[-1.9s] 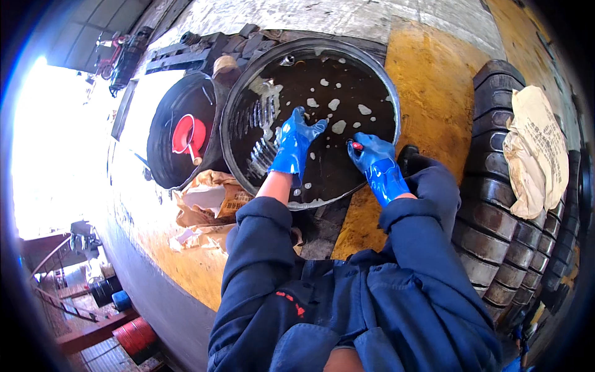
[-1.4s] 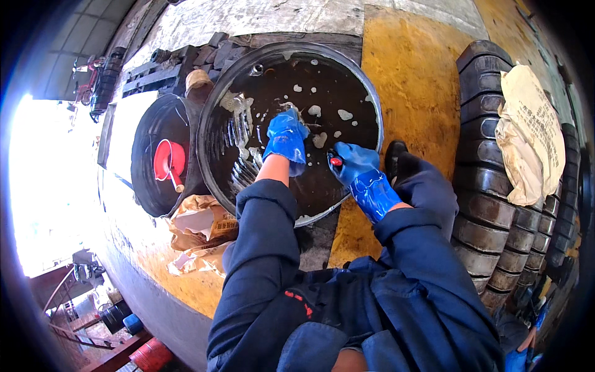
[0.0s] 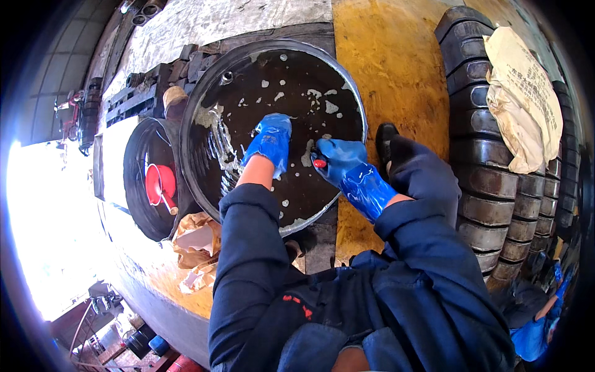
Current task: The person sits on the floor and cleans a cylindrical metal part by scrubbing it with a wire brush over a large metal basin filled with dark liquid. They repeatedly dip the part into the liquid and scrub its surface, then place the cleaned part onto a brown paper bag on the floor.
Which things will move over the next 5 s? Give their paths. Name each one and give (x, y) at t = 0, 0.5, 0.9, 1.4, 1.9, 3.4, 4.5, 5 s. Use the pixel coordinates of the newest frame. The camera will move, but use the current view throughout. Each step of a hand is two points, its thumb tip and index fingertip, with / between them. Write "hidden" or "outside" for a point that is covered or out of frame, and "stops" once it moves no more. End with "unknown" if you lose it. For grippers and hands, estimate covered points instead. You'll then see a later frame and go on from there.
brush with red-tipped black handle: (318, 161) (317, 153) (287, 147) (293, 152) (299, 156) (313, 147) (292, 141) (295, 134)
cylindrical metal part: hidden (267, 131) (253, 178) (266, 177) (277, 179) (294, 186) (265, 171) (290, 165)
left hand: (280, 130)/(280, 126) (261, 139)/(258, 126) (254, 183)/(257, 170) (272, 188)/(272, 173) (286, 192)/(276, 171) (295, 188)/(305, 191) (265, 196)/(261, 174) (283, 186)/(280, 168)
right hand: (316, 158)/(324, 153) (317, 153)/(325, 150) (268, 156)/(280, 162) (279, 166)/(287, 168) (282, 168)/(290, 169) (308, 159)/(316, 157) (280, 150)/(292, 156) (286, 127)/(291, 142)

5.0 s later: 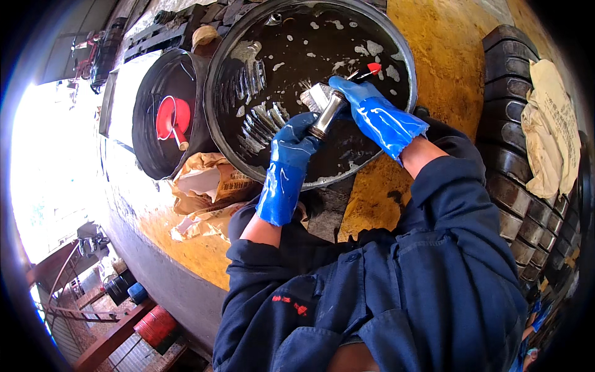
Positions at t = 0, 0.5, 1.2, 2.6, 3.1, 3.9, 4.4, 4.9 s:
brush with red-tipped black handle: (338, 86) (337, 83) (339, 82) (318, 96) (337, 92) (332, 103) (347, 100) (328, 95)
cylindrical metal part: (327, 115) (330, 116) (297, 122) (268, 117) (273, 117) (283, 120) (276, 117) (278, 117)
left hand: (316, 135)/(316, 115) (323, 139)/(330, 120) (308, 130)/(299, 112) (268, 116)/(273, 107) (262, 115)/(267, 109) (267, 112)/(273, 107) (258, 114)/(264, 107) (270, 117)/(278, 110)
right hand: (331, 75)/(332, 93) (326, 82)/(334, 92) (323, 82)/(322, 87) (311, 94)/(304, 93) (331, 96)/(330, 94) (314, 104)/(318, 111) (332, 99)/(342, 108) (315, 96)/(314, 100)

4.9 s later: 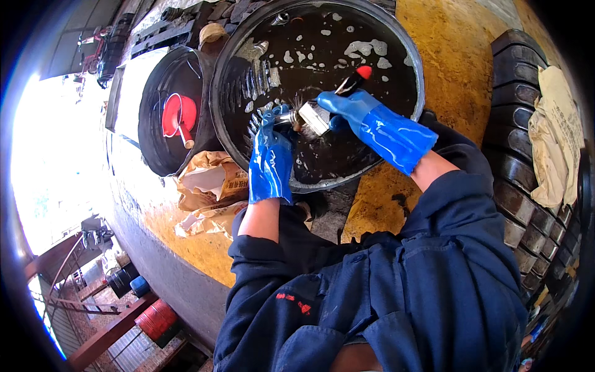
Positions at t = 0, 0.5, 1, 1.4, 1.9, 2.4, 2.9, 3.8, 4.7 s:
brush with red-tipped black handle: (334, 98) (344, 100) (347, 95) (322, 109) (322, 132) (345, 96) (330, 105) (373, 117) (385, 102)
cylindrical metal part: (284, 118) (283, 119) (292, 125) (293, 126) (304, 135) (300, 131) (304, 132) (262, 111) (186, 209)
left hand: (275, 118)/(283, 111) (263, 115)/(265, 107) (295, 120)/(279, 100) (307, 128)/(286, 99) (317, 141)/(309, 108) (302, 138)/(292, 104) (299, 135)/(298, 101) (276, 113)/(248, 95) (174, 202)/(166, 203)
right hand: (320, 99)/(319, 102) (335, 104)/(339, 107) (341, 98)/(344, 98) (312, 119)/(308, 115) (314, 136)/(311, 128) (336, 104)/(347, 105) (323, 112)/(333, 114) (357, 119)/(357, 115) (370, 105)/(369, 104)

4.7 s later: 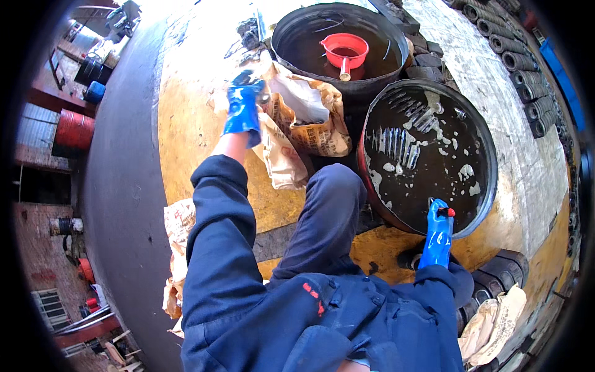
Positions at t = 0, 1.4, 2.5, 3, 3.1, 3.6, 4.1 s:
brush with red-tipped black handle: (443, 213) (435, 204) (420, 203) (418, 206) (418, 205) (415, 191) (415, 186)
left hand: (265, 80)/(255, 71) (317, 93)/(315, 94) (426, 157)/(432, 140) (416, 142)/(417, 137) (412, 141)/(415, 138) (423, 151)/(423, 148) (423, 143)/(426, 140)
right hand: (435, 205)/(434, 203) (429, 201)/(428, 205) (421, 214)/(419, 213) (421, 219)/(416, 216) (420, 218)/(416, 216) (415, 205)/(412, 203) (418, 201)/(414, 196)

